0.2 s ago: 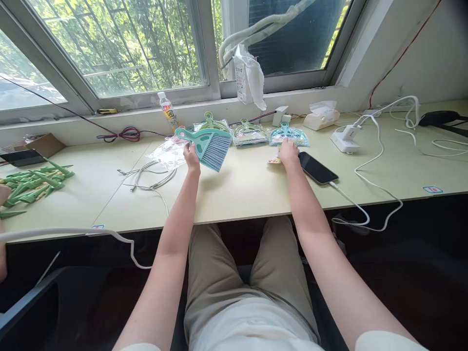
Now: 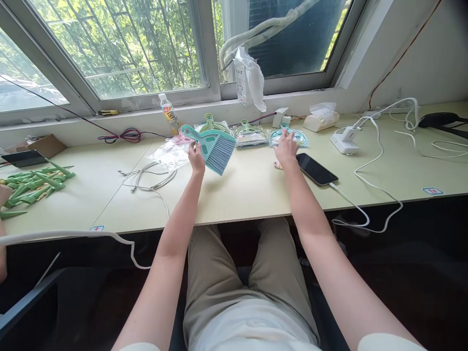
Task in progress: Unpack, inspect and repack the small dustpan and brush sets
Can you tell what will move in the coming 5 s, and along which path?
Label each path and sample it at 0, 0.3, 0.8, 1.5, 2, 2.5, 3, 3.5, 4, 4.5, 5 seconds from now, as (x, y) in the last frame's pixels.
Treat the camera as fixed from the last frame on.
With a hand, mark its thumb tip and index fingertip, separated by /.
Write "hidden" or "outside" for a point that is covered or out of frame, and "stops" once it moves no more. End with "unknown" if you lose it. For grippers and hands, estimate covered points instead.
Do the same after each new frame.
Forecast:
teal dustpan: (213, 146) (235, 152) (205, 154) (218, 173) (226, 169) (249, 174) (247, 174) (247, 170) (234, 152) (217, 149) (226, 148)
small teal hand brush: (216, 150) (230, 162) (247, 142) (257, 168) (260, 166) (252, 174) (250, 175) (250, 172) (236, 158) (220, 151) (227, 153)
colorful paper label card: (278, 165) (278, 165) (278, 165) (278, 165) (278, 165) (278, 165) (278, 165) (278, 165) (278, 165) (267, 157) (237, 143)
left hand: (199, 140)/(200, 139) (225, 145)/(225, 143) (188, 143)/(191, 147) (194, 154)/(195, 160) (208, 163)/(206, 172) (232, 163)/(229, 174) (226, 166)/(236, 165) (226, 166)/(234, 166) (232, 155)/(227, 149) (214, 153)/(206, 148) (223, 148)/(218, 146)
right hand: (269, 144)/(277, 132) (225, 152)/(229, 149) (244, 134)/(247, 139) (262, 148)/(263, 150) (256, 157)/(260, 155) (242, 165)/(244, 163) (237, 167)/(239, 165) (238, 166)/(239, 164) (247, 145)/(242, 144) (251, 164)/(249, 163) (231, 156)/(227, 153)

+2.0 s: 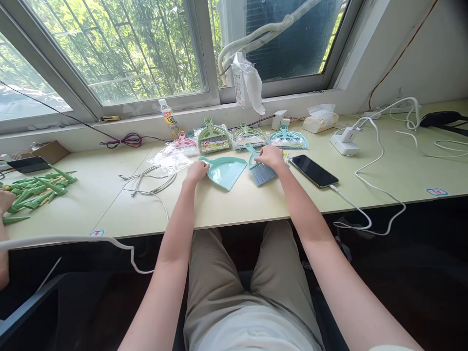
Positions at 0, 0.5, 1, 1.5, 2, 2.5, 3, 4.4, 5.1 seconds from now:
teal dustpan: (225, 172) (249, 176) (247, 177) (247, 173) (233, 155) (216, 152) (225, 151) (225, 148) (227, 153)
small teal hand brush: (260, 169) (251, 176) (249, 178) (250, 175) (235, 161) (219, 154) (226, 156) (227, 151) (229, 155)
colorful paper label card: (287, 160) (287, 160) (287, 160) (287, 160) (287, 160) (264, 160) (228, 149) (233, 156) (234, 158)
left hand: (207, 166)/(205, 175) (231, 166)/(229, 177) (226, 169)/(235, 168) (225, 169)/(233, 169) (231, 158)/(226, 152) (214, 156)/(205, 151) (222, 151)/(217, 150) (223, 157)/(219, 147) (187, 164)/(192, 164)
right hand: (256, 159)/(260, 158) (241, 168)/(244, 165) (237, 170)/(239, 168) (237, 169)/(238, 167) (246, 148)/(241, 147) (251, 166)/(249, 166) (230, 159)/(227, 156) (234, 157)/(239, 151) (237, 158)/(241, 150)

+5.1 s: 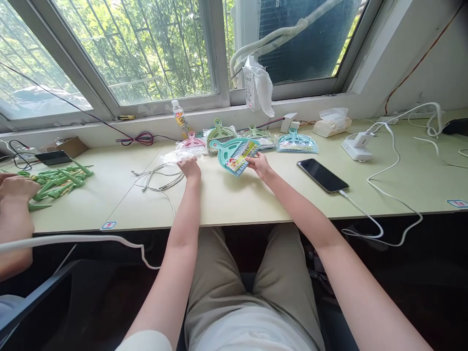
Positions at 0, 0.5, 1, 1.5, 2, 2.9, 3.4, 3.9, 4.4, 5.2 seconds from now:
teal dustpan: (235, 154) (233, 157) (235, 149) (237, 155) (228, 162) (233, 153) (234, 150) (232, 150) (236, 141) (238, 145)
small teal hand brush: (237, 156) (236, 158) (237, 150) (240, 156) (231, 162) (235, 155) (235, 152) (234, 152) (239, 144) (240, 149)
clear plastic bag: (180, 156) (180, 156) (191, 145) (192, 149) (193, 146) (196, 143) (212, 133) (221, 136) (229, 136) (236, 137)
left hand: (195, 163)/(200, 163) (201, 163)/(197, 159) (193, 154)/(199, 148) (186, 152)/(190, 148) (185, 148)/(188, 143) (191, 151)/(195, 143) (214, 149)/(218, 143) (221, 148)/(225, 147) (233, 156)/(241, 156) (237, 165)/(236, 154)
right hand: (244, 159)/(249, 152) (242, 161)/(246, 153) (244, 154)/(248, 148) (249, 157)/(250, 149) (241, 163)/(239, 154) (245, 158)/(248, 150) (242, 155)/(247, 149) (240, 155)/(246, 150) (244, 152)/(251, 148) (256, 143)/(253, 148)

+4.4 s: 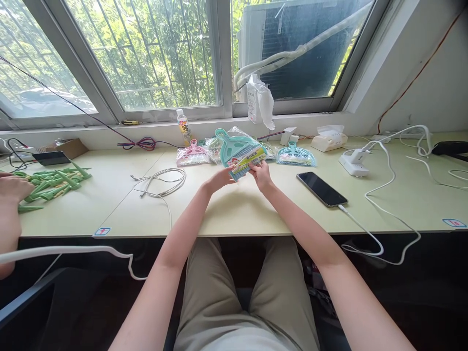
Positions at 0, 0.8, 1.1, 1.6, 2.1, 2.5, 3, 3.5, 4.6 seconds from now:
teal dustpan: (239, 151) (241, 155) (239, 155) (245, 150) (243, 152) (242, 153) (231, 158) (238, 161) (237, 160)
small teal hand brush: (241, 154) (242, 159) (241, 159) (246, 153) (244, 154) (244, 156) (232, 160) (240, 163) (237, 163)
colorful paper label card: (248, 162) (246, 167) (245, 166) (250, 159) (249, 162) (247, 163) (235, 165) (242, 170) (240, 172)
clear plastic bag: (233, 146) (240, 147) (240, 147) (245, 148) (243, 151) (242, 153) (232, 159) (240, 163) (237, 163)
left hand: (236, 165)/(242, 166) (239, 175)/(238, 164) (237, 172)/(235, 162) (243, 166)/(247, 163) (240, 165)/(237, 159) (240, 169)/(236, 162) (222, 167)/(222, 163) (229, 173)/(233, 173) unknown
right hand: (247, 162)/(253, 158) (258, 154)/(255, 158) (252, 154)/(251, 157) (251, 160)/(255, 155) (250, 163)/(253, 156) (250, 163)/(253, 160) (257, 164)/(252, 156) (258, 158)/(258, 159) (252, 162)/(254, 158)

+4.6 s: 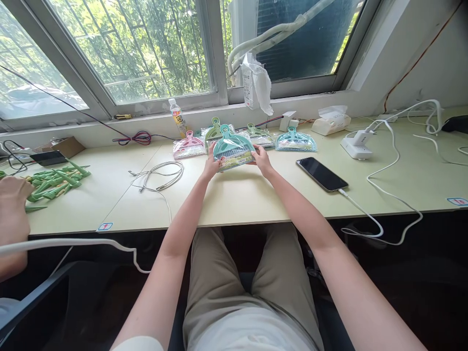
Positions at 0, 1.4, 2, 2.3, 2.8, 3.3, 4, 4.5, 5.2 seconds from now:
teal dustpan: (233, 149) (237, 149) (235, 148) (256, 138) (259, 132) stops
small teal hand brush: (233, 152) (237, 151) (236, 150) (257, 141) (260, 134) stops
colorful paper label card: (236, 161) (244, 159) (242, 157) (254, 147) (255, 140) stops
clear plastic bag: (233, 152) (237, 150) (236, 150) (256, 140) (259, 134) stops
teal dustpan and brush set with label: (295, 140) (295, 140) (295, 140) (295, 140) (295, 140) (295, 140) (289, 140) (304, 121) (227, 150)
clear plastic bag: (295, 142) (295, 142) (295, 142) (295, 142) (295, 142) (295, 142) (289, 141) (304, 122) (226, 151)
right hand: (250, 150)/(251, 146) (253, 154)/(254, 156) (247, 158)/(249, 155) (267, 150)/(271, 144) (269, 141)/(273, 136) (265, 142)/(271, 138) (304, 132)/(304, 136) (319, 101)/(320, 95) (242, 155)/(238, 151)

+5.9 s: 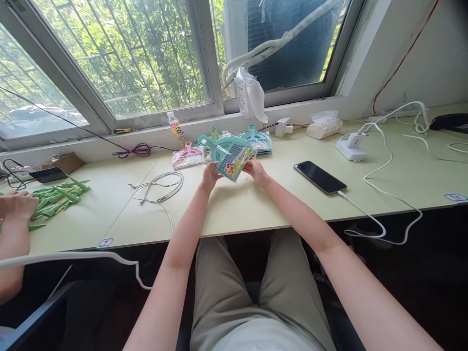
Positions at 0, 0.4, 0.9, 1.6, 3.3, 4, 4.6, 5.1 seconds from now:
teal dustpan and brush set with label: (231, 156) (231, 157) (230, 159) (237, 168) (248, 151) (246, 155) stops
clear plastic bag: (231, 156) (230, 157) (226, 159) (225, 177) (145, 189) (148, 188) (154, 191) hidden
left hand: (218, 162)/(220, 161) (216, 158)/(219, 158) (207, 160)/(208, 157) (214, 159)/(214, 163) (181, 169)/(181, 169) (174, 179)/(176, 176) (185, 175)/(174, 169) unknown
right hand: (245, 162)/(244, 159) (239, 159)/(244, 156) (238, 160)/(242, 155) (242, 165)/(244, 158) (256, 151)/(260, 148) (253, 153)/(258, 150) stops

